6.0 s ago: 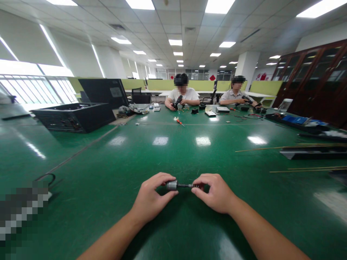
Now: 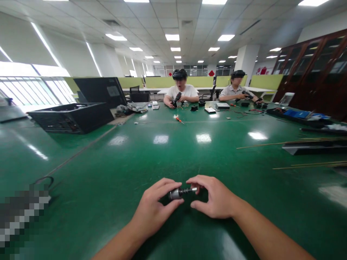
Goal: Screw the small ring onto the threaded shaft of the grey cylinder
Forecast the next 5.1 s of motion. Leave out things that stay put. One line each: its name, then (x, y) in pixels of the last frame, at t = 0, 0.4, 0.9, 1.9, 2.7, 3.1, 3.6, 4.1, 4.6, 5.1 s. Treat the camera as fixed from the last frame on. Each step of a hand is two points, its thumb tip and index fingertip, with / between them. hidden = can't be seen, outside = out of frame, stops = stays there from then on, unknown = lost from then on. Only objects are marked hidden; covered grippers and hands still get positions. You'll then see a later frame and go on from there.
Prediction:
grey cylinder with threaded shaft and ring: (181, 193) (183, 197) (185, 200) (185, 200) (184, 199) stops
left hand: (180, 200)/(182, 186) (182, 204)/(184, 194) (186, 207)/(187, 195) (183, 206)/(186, 194) (183, 206)/(186, 194) (182, 205)/(185, 193) stops
right hand: (194, 206)/(187, 185) (192, 207)/(187, 196) (191, 207)/(188, 203) (190, 204)/(188, 203) (190, 204)/(188, 203) (189, 202)/(189, 203) (190, 204)/(193, 206) stops

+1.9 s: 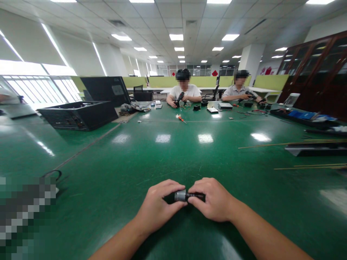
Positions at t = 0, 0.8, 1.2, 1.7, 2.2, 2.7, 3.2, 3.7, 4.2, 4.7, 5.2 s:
right hand: (190, 201)/(188, 199) (190, 200)/(188, 199) (190, 199)/(189, 200) (190, 200)/(193, 202) stops

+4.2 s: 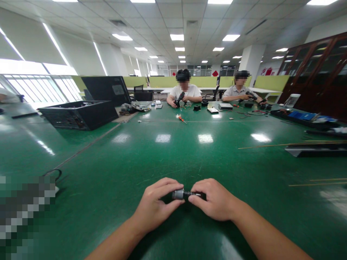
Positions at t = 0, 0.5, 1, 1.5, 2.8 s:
right hand: (190, 199)/(194, 203) (191, 198)/(196, 202) (192, 197)/(194, 201) (193, 195)/(195, 200) (195, 193)/(199, 198)

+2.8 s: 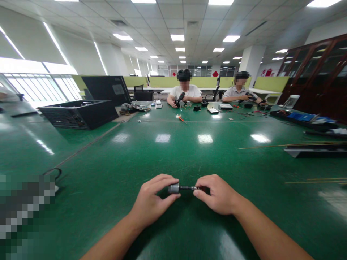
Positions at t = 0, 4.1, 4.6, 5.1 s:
right hand: (195, 193)/(198, 197) (189, 233)/(179, 214) (188, 232)/(179, 214) (189, 197)/(182, 184)

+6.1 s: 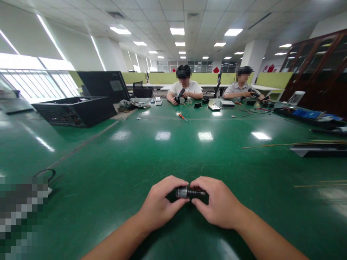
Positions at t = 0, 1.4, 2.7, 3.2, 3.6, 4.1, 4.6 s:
right hand: (196, 201)/(191, 193) (190, 199)/(192, 201) (191, 198)/(192, 199) (191, 197)/(191, 198) stops

